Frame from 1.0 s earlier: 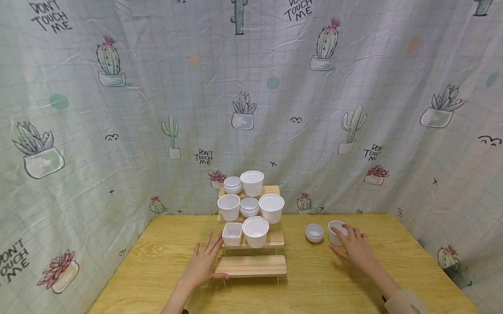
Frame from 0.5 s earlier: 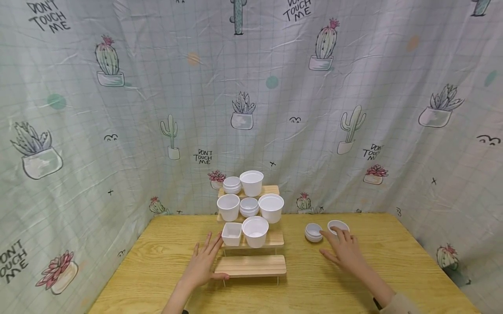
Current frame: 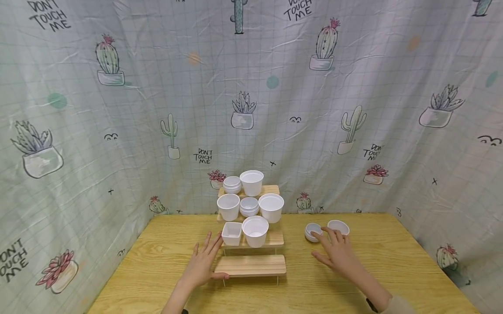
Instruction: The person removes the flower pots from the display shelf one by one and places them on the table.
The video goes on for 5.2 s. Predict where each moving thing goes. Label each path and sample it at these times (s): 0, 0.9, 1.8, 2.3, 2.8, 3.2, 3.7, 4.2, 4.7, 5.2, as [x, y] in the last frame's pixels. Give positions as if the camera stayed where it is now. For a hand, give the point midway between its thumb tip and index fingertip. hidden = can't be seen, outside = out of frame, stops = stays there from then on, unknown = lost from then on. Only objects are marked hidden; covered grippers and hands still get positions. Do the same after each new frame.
right hand: [309, 243] [279, 244] [253, 241] [246, 237] [242, 234] [241, 236] [242, 237] [242, 238] [243, 238] [245, 241]

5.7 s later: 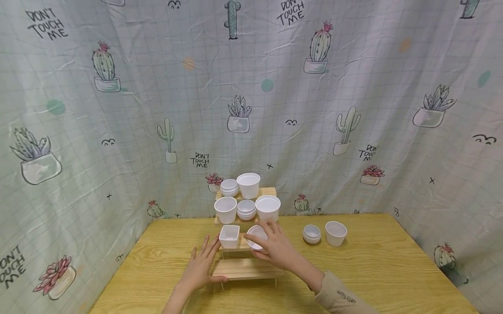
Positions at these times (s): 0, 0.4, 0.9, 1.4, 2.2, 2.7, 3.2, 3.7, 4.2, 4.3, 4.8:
large round white flower pot: [259, 238] [262, 239] [266, 241] [273, 244] [289, 250] [299, 252] [306, 252] [313, 253] [324, 250] [327, 250] [342, 246]
right hand: [246, 245] [248, 247] [254, 248] [261, 251] [277, 257] [286, 258] [293, 257] [300, 255] [311, 251] [314, 250] [329, 246]

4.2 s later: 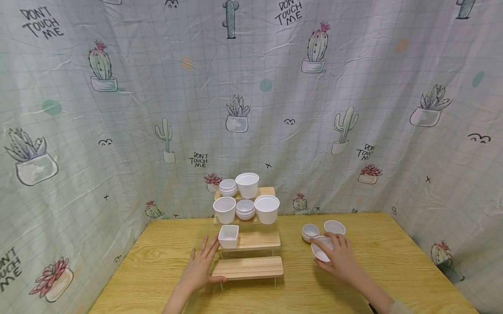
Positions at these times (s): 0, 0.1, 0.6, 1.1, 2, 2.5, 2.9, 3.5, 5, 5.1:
large round white flower pot: [323, 249] [326, 249] [340, 245] [352, 239] [361, 230] stops
right hand: [310, 250] [313, 249] [327, 245] [341, 239] [351, 226] stops

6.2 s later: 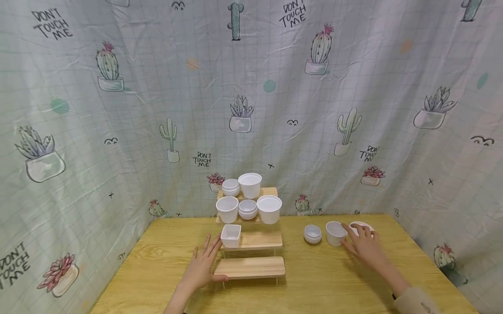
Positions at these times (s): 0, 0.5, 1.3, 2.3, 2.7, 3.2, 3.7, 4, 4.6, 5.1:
right hand: [340, 234] [325, 238] [304, 243] [280, 233] [277, 223] [272, 213] [265, 210] [262, 208] [259, 205] [259, 205]

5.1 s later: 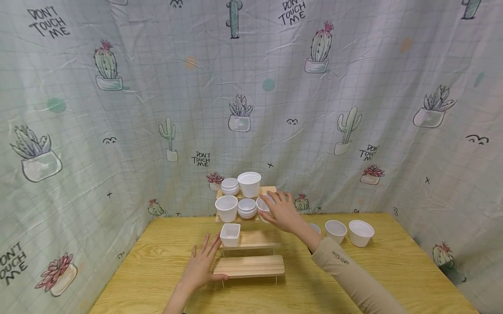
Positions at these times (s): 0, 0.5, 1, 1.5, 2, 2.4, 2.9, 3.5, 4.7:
large round white flower pot: [268, 208] [269, 208] [270, 210] [274, 214] [282, 219] [290, 226] [300, 236] [311, 246] [317, 255]
right hand: [258, 204] [259, 206] [261, 209] [263, 214] [271, 219] [279, 227] [290, 237] [299, 244] [307, 253]

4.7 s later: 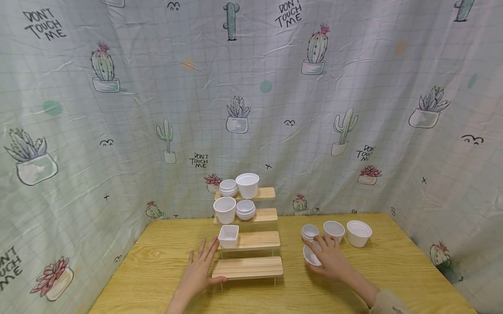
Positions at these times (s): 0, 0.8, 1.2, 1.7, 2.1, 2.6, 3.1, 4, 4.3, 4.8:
right hand: [305, 253] [306, 249] [306, 247] [308, 246] [308, 246] [302, 244] [292, 245] [264, 248] [253, 248] [238, 245]

